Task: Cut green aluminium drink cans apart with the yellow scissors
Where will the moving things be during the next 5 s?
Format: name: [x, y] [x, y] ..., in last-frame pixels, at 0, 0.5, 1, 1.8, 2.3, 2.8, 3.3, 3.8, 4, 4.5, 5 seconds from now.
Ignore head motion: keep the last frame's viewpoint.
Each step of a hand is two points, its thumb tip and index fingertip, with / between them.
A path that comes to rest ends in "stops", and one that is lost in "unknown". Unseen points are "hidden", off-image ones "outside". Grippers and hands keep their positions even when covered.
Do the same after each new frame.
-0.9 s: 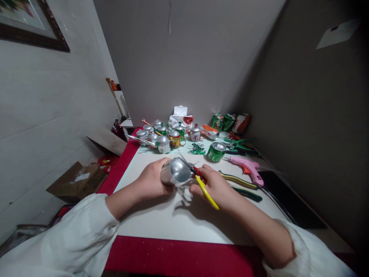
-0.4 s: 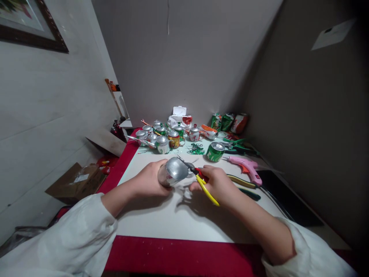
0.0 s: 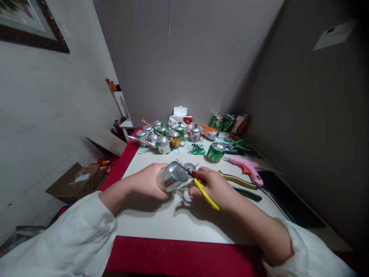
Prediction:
cut green aluminium can section: [172, 177] [173, 164] [174, 171] [174, 176] [171, 176] [174, 167] [175, 173] [173, 174] [173, 177] [170, 174] [173, 175]
left hand: [166, 195]/[174, 181] [174, 181]/[172, 153] [172, 187]/[176, 169] [169, 192]/[175, 178] [169, 198]/[175, 177] [178, 187]/[175, 160] [172, 188]/[176, 170] [171, 193]/[178, 176] [169, 197]/[177, 182] [169, 199]/[176, 167] [173, 191]/[176, 176]
right hand: [184, 189]/[201, 188] [186, 182]/[198, 187] [185, 184]/[201, 185] [186, 192]/[194, 188] [184, 190]/[200, 189] [185, 183]/[197, 188] [184, 187]/[197, 184] [185, 188]/[198, 185] [183, 191]/[193, 184] [183, 186]/[199, 189] [184, 190]/[195, 184]

